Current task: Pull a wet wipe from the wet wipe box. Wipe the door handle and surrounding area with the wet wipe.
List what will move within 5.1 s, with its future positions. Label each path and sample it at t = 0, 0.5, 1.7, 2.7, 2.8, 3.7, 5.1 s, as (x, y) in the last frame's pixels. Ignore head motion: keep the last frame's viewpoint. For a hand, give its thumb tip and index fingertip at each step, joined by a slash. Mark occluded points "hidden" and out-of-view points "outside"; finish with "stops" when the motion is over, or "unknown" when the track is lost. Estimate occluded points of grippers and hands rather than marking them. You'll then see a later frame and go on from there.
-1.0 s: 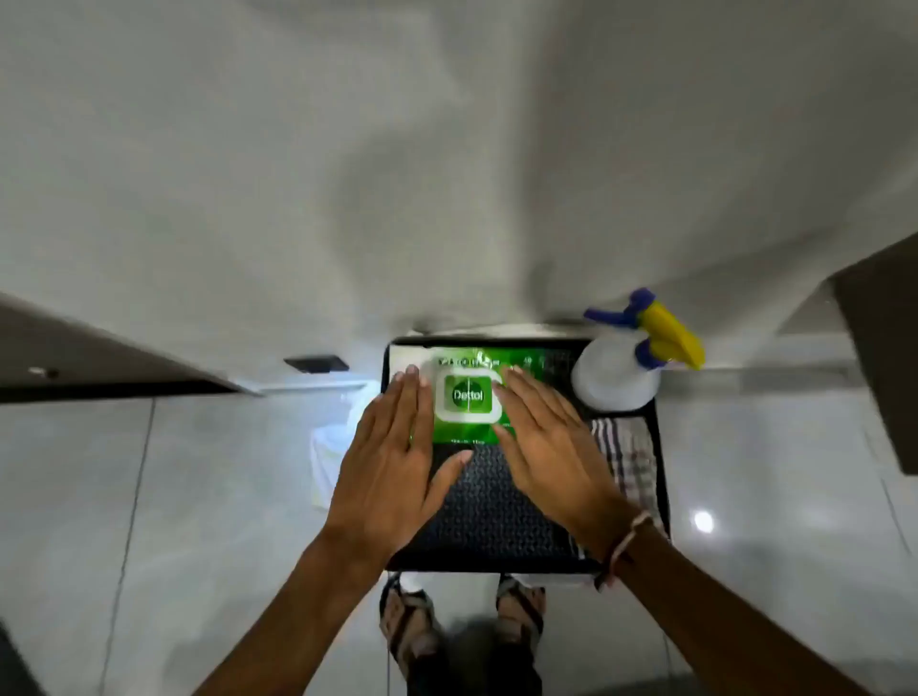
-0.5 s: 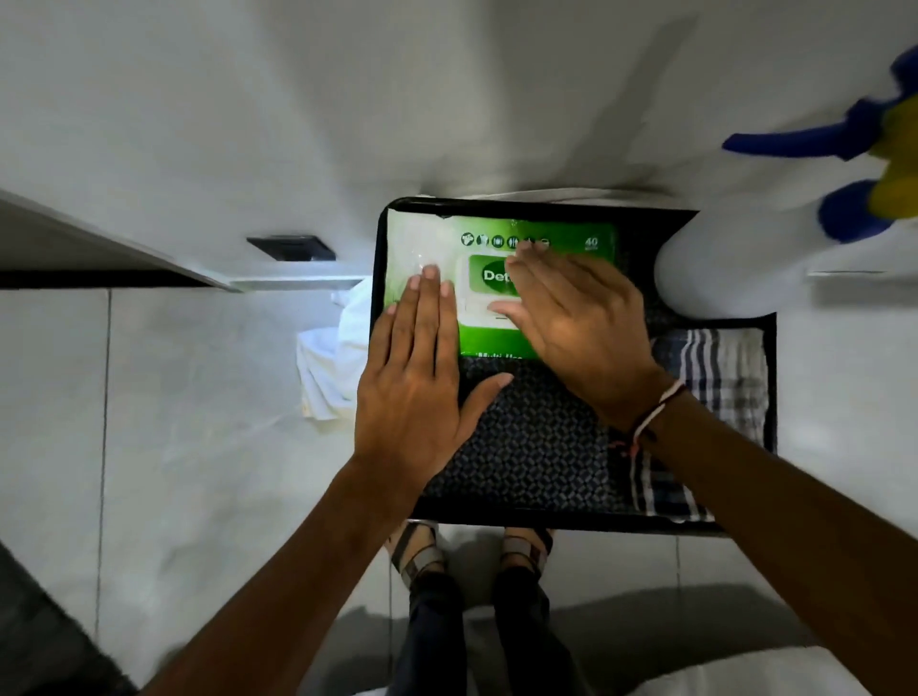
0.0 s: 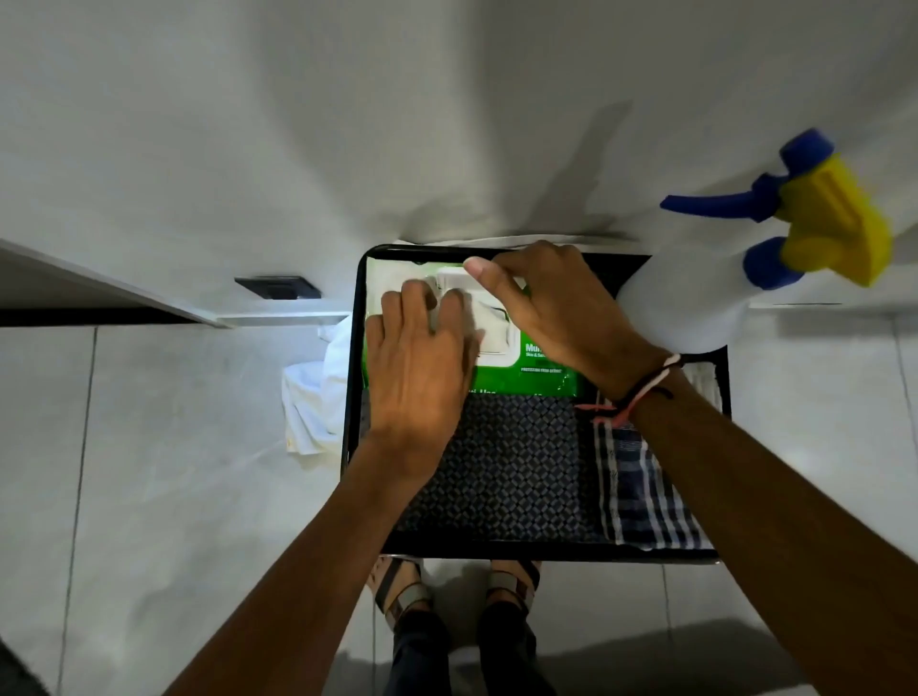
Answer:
white and green flip lid of the Dettol wipe pack: (485, 276) (476, 328) stops
left hand: (470, 324)/(445, 300) (313, 317)/(251, 274) unknown
right hand: (471, 253)/(515, 305) (372, 208)/(381, 258) unknown

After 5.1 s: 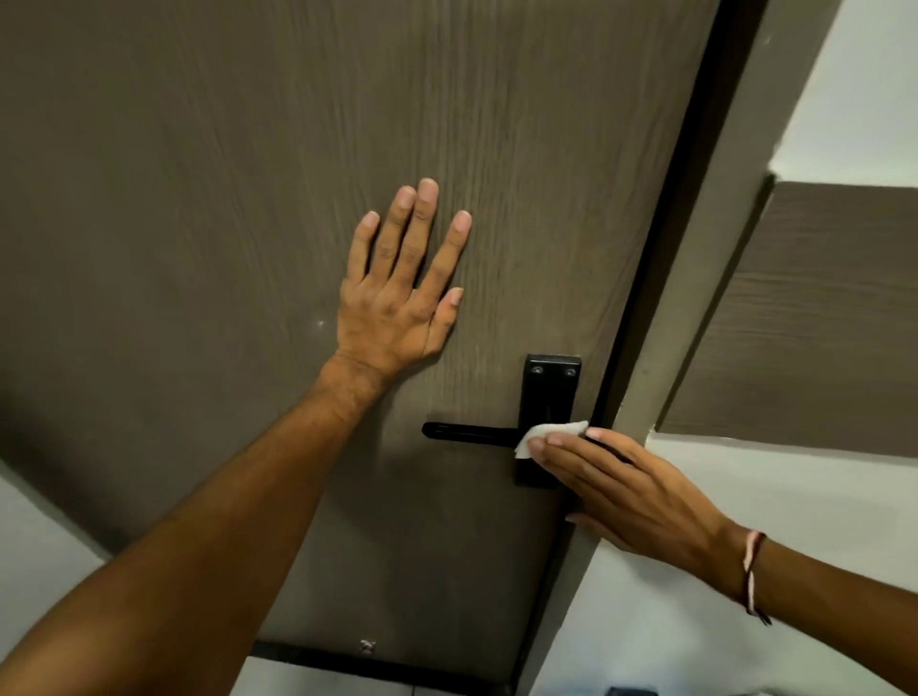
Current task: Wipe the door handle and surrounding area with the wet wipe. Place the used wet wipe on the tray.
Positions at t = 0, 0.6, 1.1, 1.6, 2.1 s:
white wet wipe: (548, 438) (405, 426) outside outside outside
left hand: (450, 279)/(447, 207) (448, 277)/(445, 209) (889, 439)/(879, 419) outside outside
right hand: (573, 488)/(548, 431) (440, 460)/(409, 427) outside outside outside

